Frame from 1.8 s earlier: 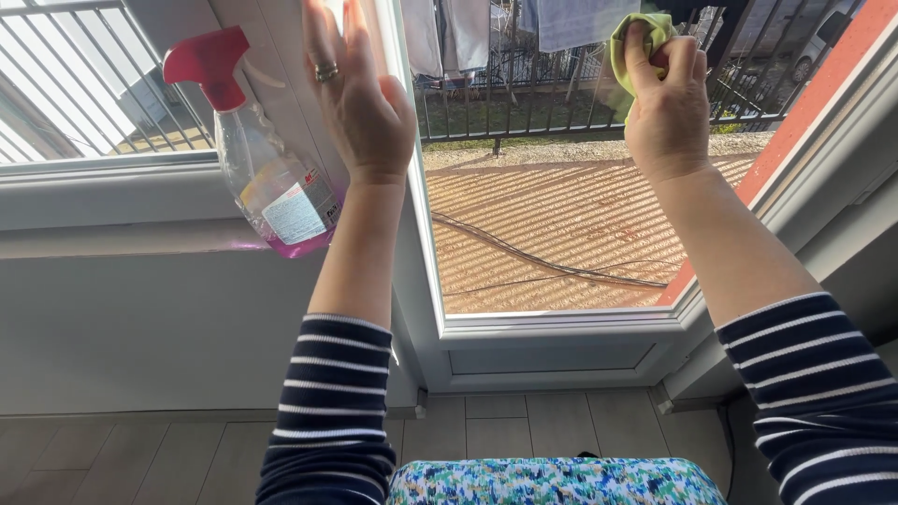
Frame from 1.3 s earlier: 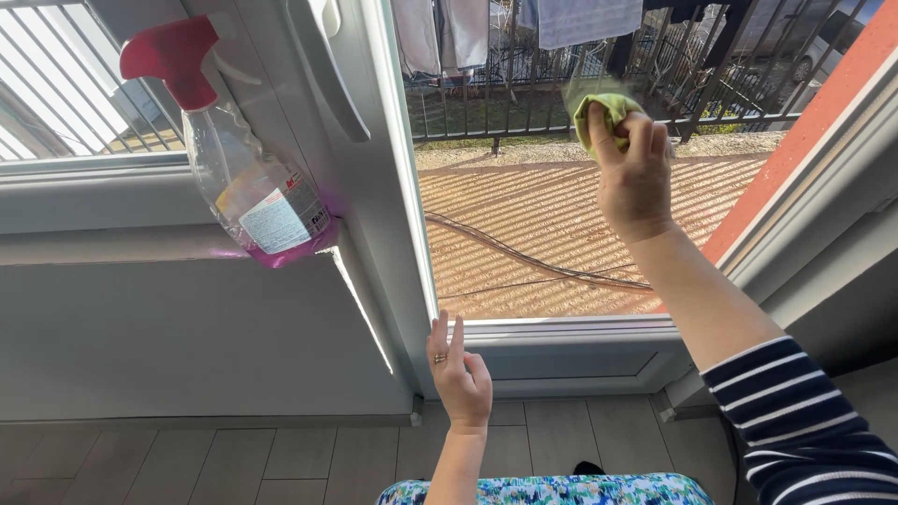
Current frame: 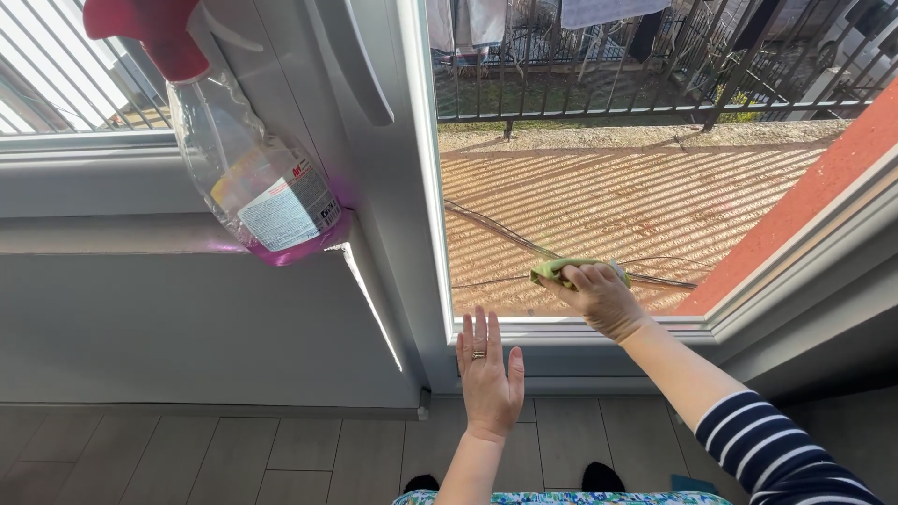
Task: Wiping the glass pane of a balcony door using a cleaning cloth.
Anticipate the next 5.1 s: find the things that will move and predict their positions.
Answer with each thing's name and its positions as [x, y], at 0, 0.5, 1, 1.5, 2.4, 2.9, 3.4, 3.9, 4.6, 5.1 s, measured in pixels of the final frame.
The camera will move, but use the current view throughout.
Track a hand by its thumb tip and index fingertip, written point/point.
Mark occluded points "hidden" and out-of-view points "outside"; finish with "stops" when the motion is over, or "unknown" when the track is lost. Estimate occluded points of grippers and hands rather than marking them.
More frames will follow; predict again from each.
light green cleaning cloth: [575, 271] [716, 46] [547, 258] [497, 101] [503, 99] [488, 292] [566, 292] [599, 189] [612, 237] [661, 179]
left hand: [515, 349]/[492, 314] [504, 346]/[481, 310] [497, 347]/[477, 312] [480, 346]/[461, 312] [471, 348]/[451, 315] [473, 348]/[454, 314] [485, 339]/[466, 306] [515, 337]/[496, 304] [526, 333]/[509, 301] [527, 333]/[511, 300]
right hand: [567, 281]/[540, 274] [721, 59]/[717, 12] [543, 264]/[510, 267] [478, 126]/[465, 101] [479, 117]/[469, 92] [482, 306]/[458, 298] [553, 305]/[538, 293] [575, 188]/[578, 182] [595, 248]/[606, 235] [638, 170]/[638, 189]

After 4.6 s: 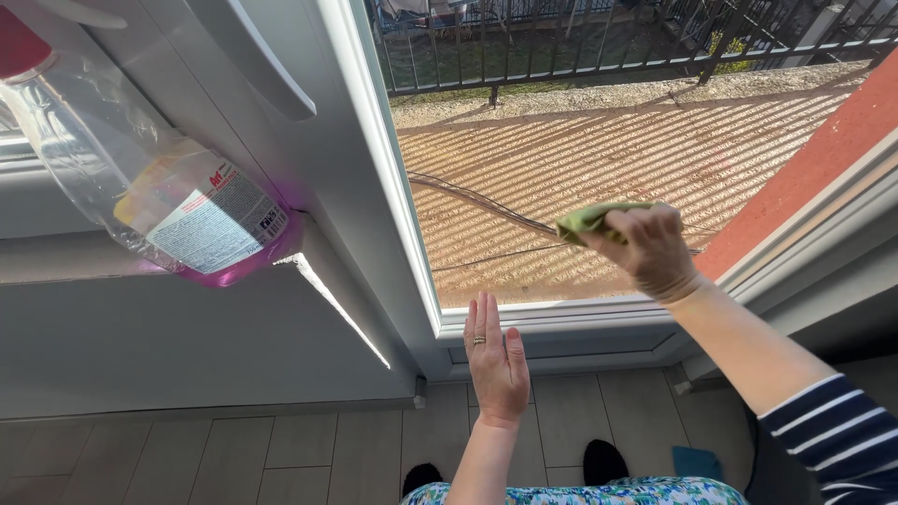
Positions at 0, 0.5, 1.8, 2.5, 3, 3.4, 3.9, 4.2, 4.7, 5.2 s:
light green cleaning cloth: [600, 222] [653, 157] [704, 108] [606, 307] [592, 213] [711, 257] [673, 153] [857, 143] [774, 31] [849, 168]
left hand: [511, 333]/[491, 298] [512, 334]/[494, 298] [499, 332]/[481, 296] [503, 331]/[485, 299] [523, 328]/[506, 296] [518, 330]/[500, 297] [529, 327]/[512, 295] stops
right hand: [582, 234]/[594, 220] [626, 147]/[627, 169] [691, 124]/[721, 81] [612, 302]/[624, 305] [584, 227]/[599, 201] [706, 257]/[736, 239] [659, 162]/[681, 127] [829, 161]/outside [757, 52]/outside [828, 180]/[888, 151]

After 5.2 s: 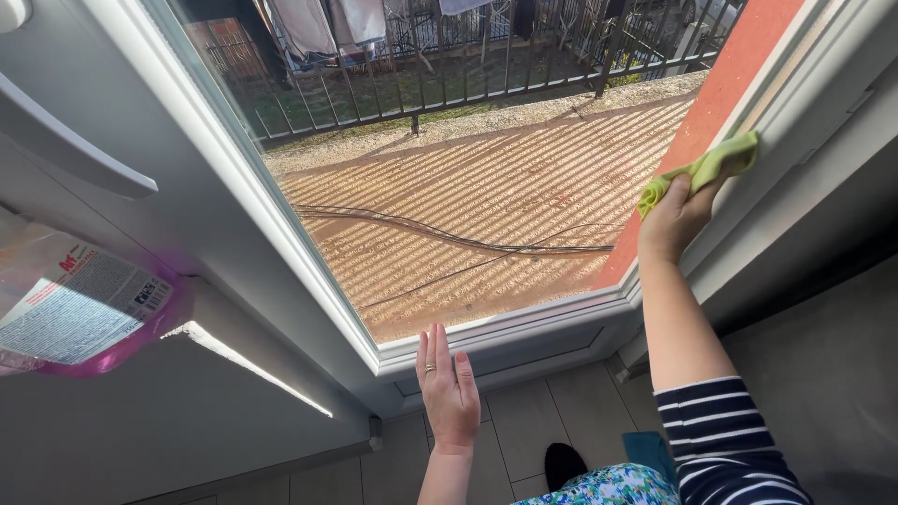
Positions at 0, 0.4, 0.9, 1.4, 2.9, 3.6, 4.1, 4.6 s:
light green cleaning cloth: [700, 170] [632, 267] [607, 299] [559, 323] [374, 359] [318, 87] [382, 257] [425, 197]
left hand: [459, 357]/[439, 327] [455, 360]/[436, 329] [422, 371]/[403, 340] [384, 388]/[364, 356] [338, 398]/[320, 370] [350, 383]/[337, 354] [358, 381]/[351, 352] [384, 374]/[364, 344]
right hand: [686, 182]/[725, 153] [625, 266]/[628, 267] [606, 299]/[620, 287] [560, 325]/[578, 309] [376, 358]/[382, 366] [335, 114]/[275, 44] [388, 272]/[344, 274] unknown

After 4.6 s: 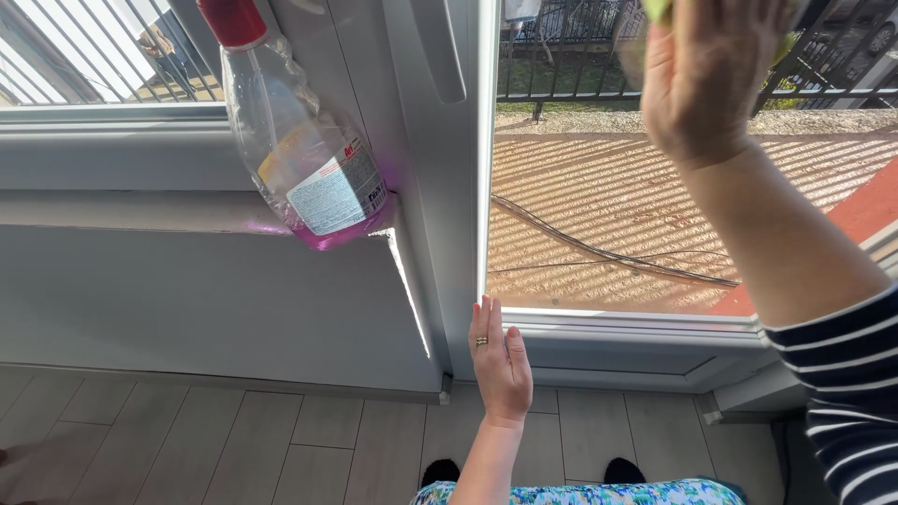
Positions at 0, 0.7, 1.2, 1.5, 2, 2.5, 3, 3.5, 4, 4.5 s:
light green cleaning cloth: [615, 169] [785, 50] [578, 230] [663, 235] [583, 140] [595, 273] [653, 154] [616, 298] [821, 100] [645, 304]
left hand: [510, 333]/[495, 300] [522, 337]/[508, 303] [525, 337]/[512, 305] [527, 338]/[513, 304] [524, 335]/[509, 301] [517, 336]/[503, 304] [528, 334]/[513, 302] [530, 334]/[516, 302] [540, 332]/[527, 301] [546, 331]/[533, 300]

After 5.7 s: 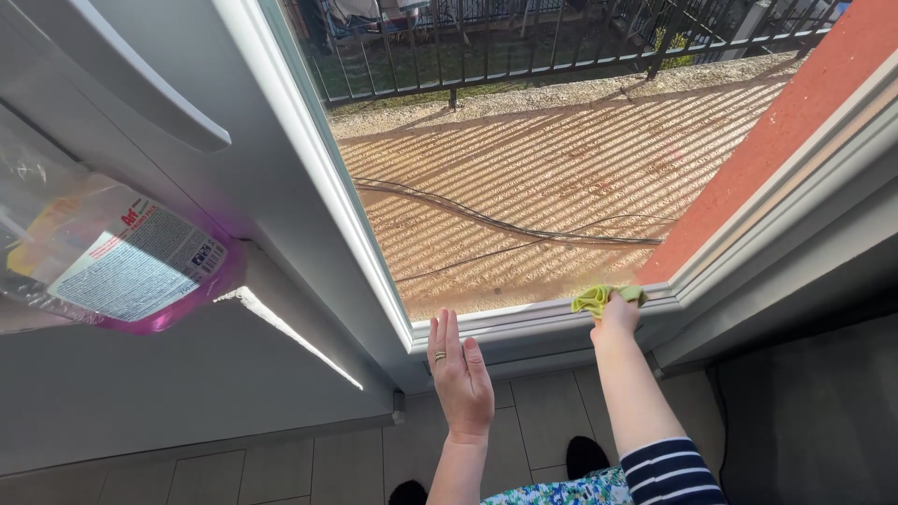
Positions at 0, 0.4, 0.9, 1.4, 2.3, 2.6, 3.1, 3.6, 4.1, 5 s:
light green cleaning cloth: [606, 299] [657, 59] [714, 234] [623, 18] [863, 97] [740, 222] [620, 317] [460, 346] [492, 341] [647, 336]
left hand: [468, 342]/[452, 311] [480, 337]/[465, 307] [474, 339]/[458, 308] [472, 337]/[455, 307] [469, 340]/[454, 311] [466, 342]/[450, 312] [440, 353]/[425, 322] [422, 364]/[406, 332] [426, 361]/[412, 329] [475, 351]/[463, 322]
right hand: [615, 290]/[623, 283] [642, 87]/[682, 40] [716, 225]/[731, 213] [609, 47]/outside [832, 118]/[896, 82] [727, 233]/[758, 206] [620, 312]/[633, 301] [450, 360]/[459, 344] [497, 363]/[492, 333] [635, 339]/[655, 330]

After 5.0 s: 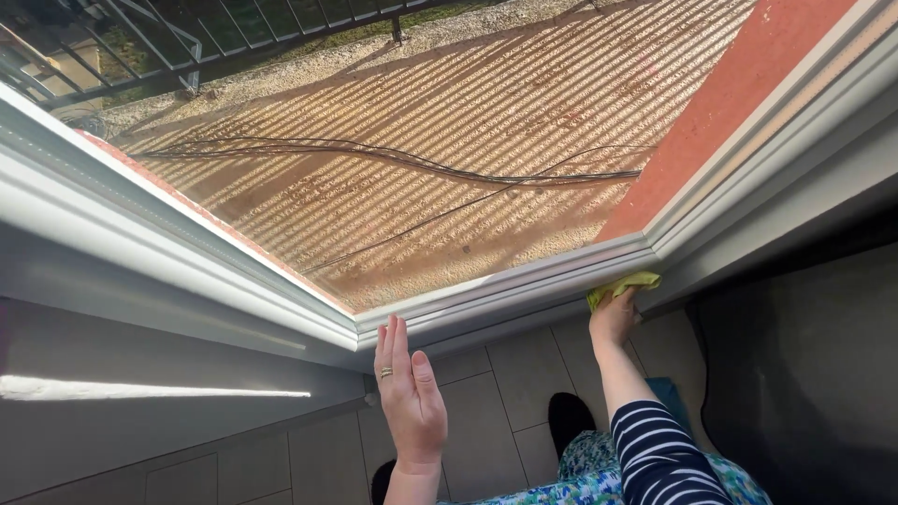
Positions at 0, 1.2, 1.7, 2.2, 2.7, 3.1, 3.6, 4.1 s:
light green cleaning cloth: [623, 288] [516, 333] [444, 355] [397, 372] [402, 374] [386, 330] [549, 282] [626, 264]
left hand: [415, 358]/[400, 322] [370, 399]/[359, 361] [336, 419]/[323, 377] [320, 422]/[308, 379] [319, 396]/[304, 359] [326, 390]/[307, 354] [352, 374]/[337, 336] [371, 365]/[354, 329]
right hand: [610, 293]/[631, 280] [512, 349]/[517, 323] [442, 372]/[444, 345] [398, 373]/[398, 366] [409, 387]/[405, 379] [389, 350]/[377, 331] [566, 299]/[543, 274] [626, 282]/[621, 251]

